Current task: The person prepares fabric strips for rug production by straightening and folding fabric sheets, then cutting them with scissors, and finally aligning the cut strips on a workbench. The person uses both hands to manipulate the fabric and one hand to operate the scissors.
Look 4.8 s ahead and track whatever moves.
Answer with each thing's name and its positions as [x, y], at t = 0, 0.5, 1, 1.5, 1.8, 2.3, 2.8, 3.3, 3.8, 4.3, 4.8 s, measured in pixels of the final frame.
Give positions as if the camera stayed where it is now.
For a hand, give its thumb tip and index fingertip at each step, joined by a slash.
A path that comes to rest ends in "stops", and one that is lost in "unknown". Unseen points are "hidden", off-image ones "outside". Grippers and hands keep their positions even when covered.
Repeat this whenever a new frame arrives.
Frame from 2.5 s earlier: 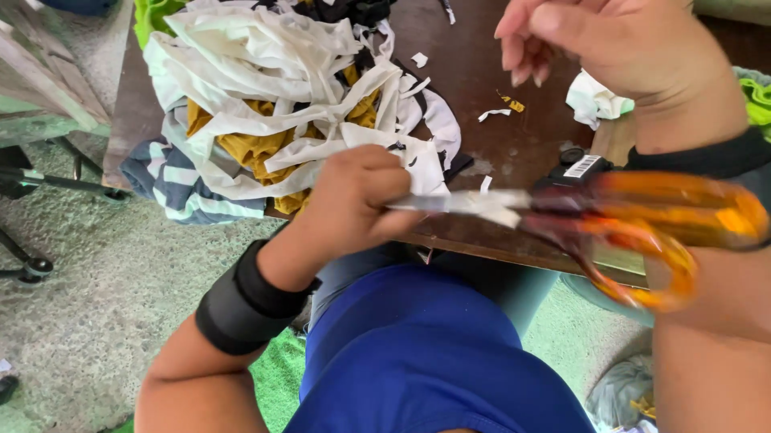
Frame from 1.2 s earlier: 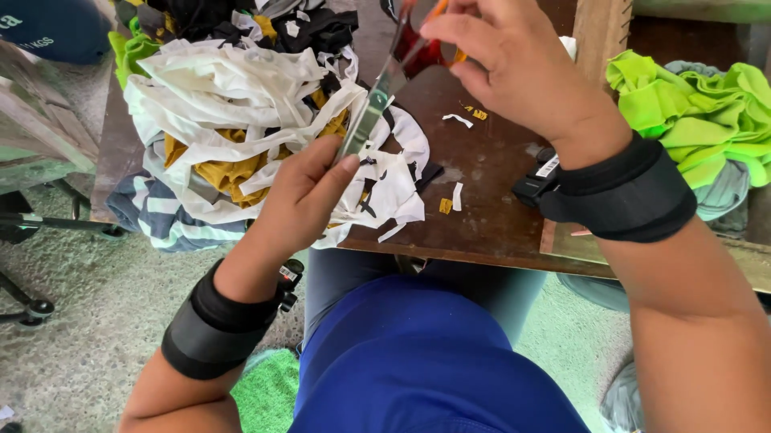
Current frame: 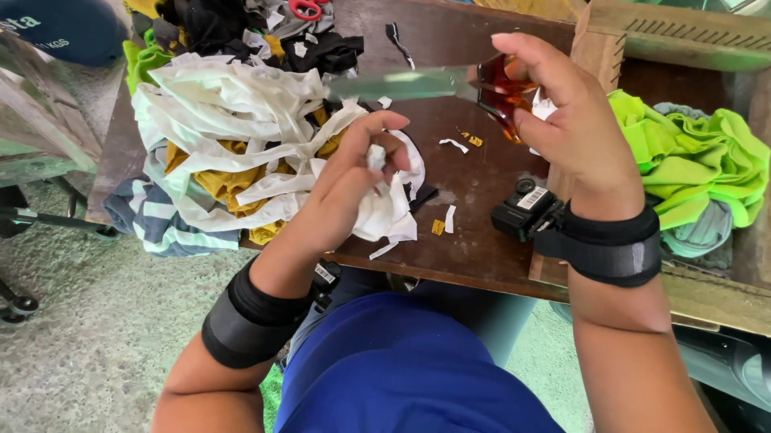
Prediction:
orange-handled scissors: [464, 82] [457, 99] [501, 73] [493, 78] [433, 111] [413, 124] [412, 128] [417, 141] [421, 141] [421, 149] [453, 101]
long white fabric strip: [381, 192] [426, 161] [440, 146] [423, 149] [378, 124] [351, 117] [349, 115] [346, 118] [348, 124] [348, 126] [404, 150]
left hand: [373, 173]/[403, 124] [429, 136]/[443, 90] [423, 143]/[444, 122] [427, 155]/[428, 145] [383, 126]/[378, 115] [343, 122]/[340, 110] [351, 119]/[337, 120] [350, 110]/[343, 113] [351, 121]/[342, 124] [348, 126]/[338, 127] [407, 146]/[402, 137]
right hand: [516, 113]/[496, 50] [450, 156]/[454, 99] [461, 132]/[480, 78] [455, 138]/[476, 83] [443, 177]/[444, 90] [437, 190]/[430, 106] [433, 191]/[425, 122] [439, 202]/[430, 141] [436, 205]/[425, 141] [438, 209]/[426, 148] [440, 170]/[438, 111]

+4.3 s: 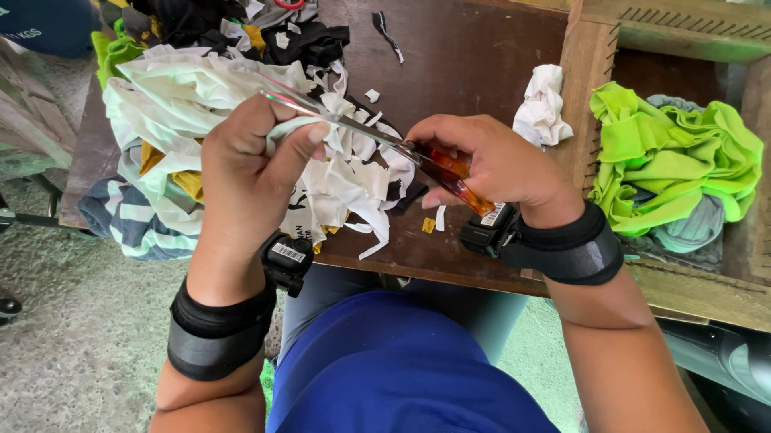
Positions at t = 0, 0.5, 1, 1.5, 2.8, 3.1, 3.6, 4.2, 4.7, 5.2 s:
orange-handled scissors: [404, 147] [436, 95] [451, 72] [462, 66] [411, 134] [416, 153] [420, 172] [416, 177] [408, 182] [403, 164]
long white fabric strip: [323, 126] [385, 150] [403, 150] [418, 142] [312, 120] [314, 128] [319, 148] [339, 163] [336, 168] [331, 142]
left hand: [323, 127]/[312, 128] [388, 146]/[382, 136] [410, 152]/[401, 143] [413, 157]/[408, 157] [313, 114]/[293, 114] [315, 132]/[309, 91] [319, 153]/[331, 144] [336, 169]/[356, 158] [334, 173]/[353, 166] [321, 147]/[336, 136]
right hand: [424, 209]/[409, 145] [425, 169]/[420, 106] [428, 143]/[432, 90] [439, 134]/[446, 76] [429, 177]/[425, 123] [442, 204]/[425, 151] [456, 225]/[422, 180] [454, 235]/[422, 185] [452, 246]/[410, 181] [427, 229]/[410, 167]

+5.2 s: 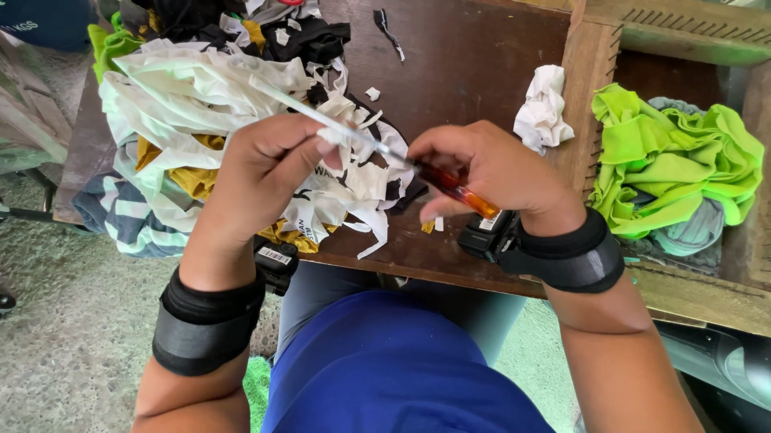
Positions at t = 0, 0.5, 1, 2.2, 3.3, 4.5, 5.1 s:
orange-handled scissors: [404, 162] [426, 79] [406, 135] stops
long white fabric strip: [331, 138] [372, 118] [367, 152] [354, 86] [277, 131] [412, 123] [323, 42]
left hand: [322, 143]/[337, 132] [385, 124]/[368, 103] [399, 96]/[404, 77] [293, 100]/[281, 71] [262, 150]/[265, 111] [160, 117]/[164, 94] [188, 65]/[198, 3]
right hand: [427, 228]/[411, 165] [427, 112]/[440, 69] [419, 118]/[413, 104] [426, 124]/[410, 120] [317, 138]/[312, 129] [743, 165]/[703, 167] [464, 77]/[449, 59]

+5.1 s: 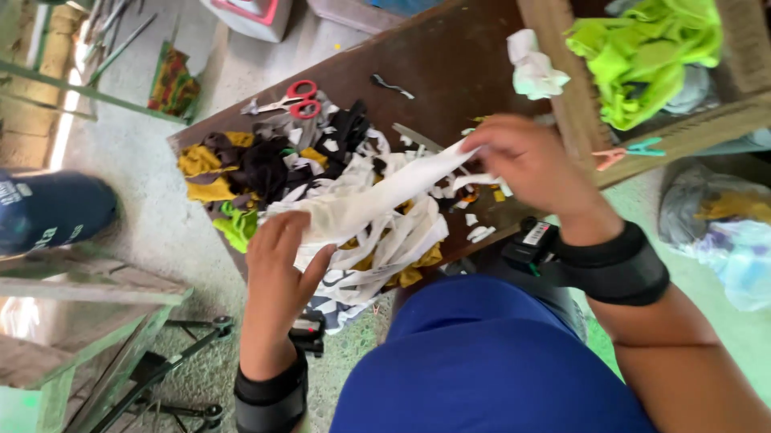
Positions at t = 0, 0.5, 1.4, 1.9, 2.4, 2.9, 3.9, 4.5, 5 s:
long white fabric strip: [392, 189] [430, 180] [340, 218] [345, 225] [346, 226] [381, 231] [407, 210] [330, 253] [326, 230]
small bundle of white fabric: [534, 67] [534, 67] [427, 110] [407, 133] [361, 121] [343, 123] stops
left hand: [328, 252]/[307, 216] [384, 199]/[383, 184] [336, 234]/[336, 230] [337, 240]/[335, 226] [342, 246]/[342, 229] [390, 249]/[383, 234] [427, 225]/[405, 181] [352, 261]/[356, 252] [343, 229]/[350, 215]
right hand: [484, 153]/[469, 148] [491, 174]/[468, 161] [441, 95]/[435, 93] [421, 138]/[412, 109] [363, 113]/[361, 107] [419, 188]/[379, 166] [425, 216]/[430, 203] [375, 125]/[365, 123] [454, 55]/[436, 55]

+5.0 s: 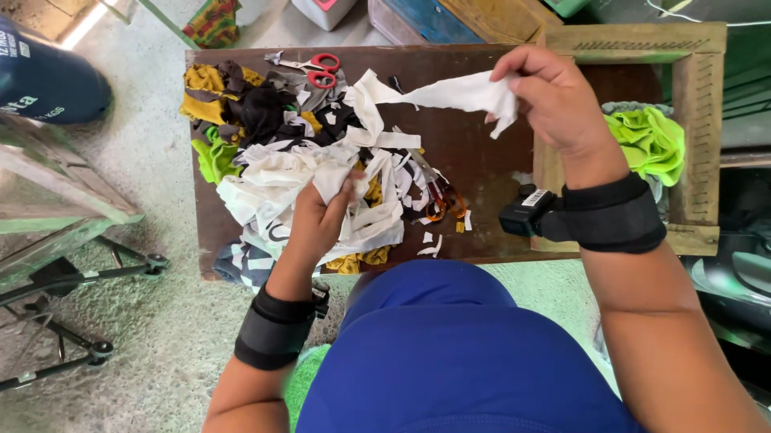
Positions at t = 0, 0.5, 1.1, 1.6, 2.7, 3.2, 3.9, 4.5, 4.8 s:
long white fabric strip: [334, 178] [388, 169] [375, 202] [341, 219] [377, 189] [317, 178] [372, 184] [444, 173] [429, 165]
small bundle of white fabric: [392, 102] [413, 144] [371, 128] [378, 113] [388, 154] [349, 62] [319, 107] stops
lime green fabric bundle: [644, 142] [644, 142] [644, 142] [644, 142] [644, 142] [644, 142] [644, 142] [637, 156] [626, 169]
left hand: [348, 185]/[360, 176] [415, 200]/[413, 179] [394, 224]/[392, 207] [361, 237]/[362, 224] [394, 195]/[392, 185] [313, 176]/[314, 191] [375, 200]/[350, 208] [438, 188]/[431, 191] [432, 175]/[425, 187]
right hand: [510, 87]/[497, 78] [511, 121]/[500, 128] [393, 156]/[383, 149] [383, 123]/[375, 117] [411, 177]/[391, 166] [336, 75]/[329, 48] [438, 119]/[442, 103] [599, 139]/[598, 134] [628, 137]/[630, 134]

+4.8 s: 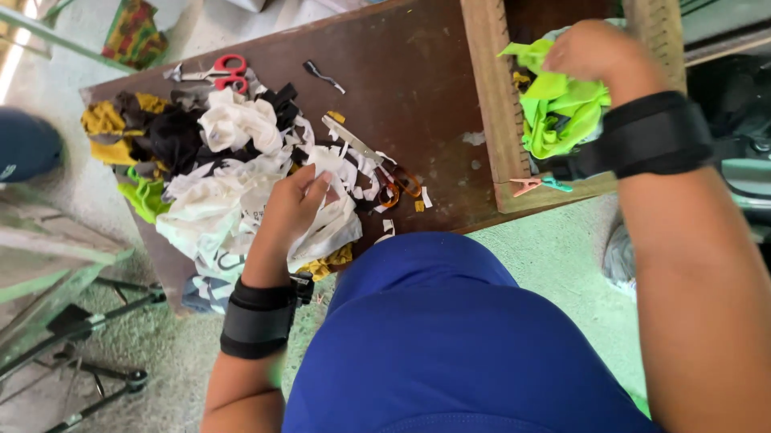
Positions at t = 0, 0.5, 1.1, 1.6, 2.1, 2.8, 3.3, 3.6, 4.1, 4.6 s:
orange-handled scissors: [382, 162] [382, 162] [382, 162] [382, 162] [362, 137] [388, 107] [413, 110] [413, 113] [405, 119] [423, 106]
long white fabric strip: [328, 166] [321, 124] [313, 146] [273, 164] [287, 152] [306, 147] stops
lime green fabric bundle: [559, 99] [564, 79] stops
bunch of small fabric scraps: hidden hidden hidden [285, 180] [285, 180] [330, 147] [367, 157] [372, 197] [373, 144] [355, 110]
left hand: [327, 178]/[327, 192] [326, 135]/[336, 125] [301, 165]/[294, 139] [286, 171]/[268, 145] [324, 214]/[306, 193] [340, 188]/[336, 149] [364, 160]/[370, 157] [382, 215]/[381, 215] [389, 171]/[382, 173] [425, 207]/[424, 207]
right hand: [547, 67]/[550, 61] [564, 41]/[569, 17] [335, 123]/[330, 119] [318, 140]/[319, 133] [342, 140]/[347, 130] [377, 114]/[370, 102] [409, 111]/[400, 97] [410, 113]/[398, 99] [400, 121]/[389, 106] [420, 109]/[406, 84]

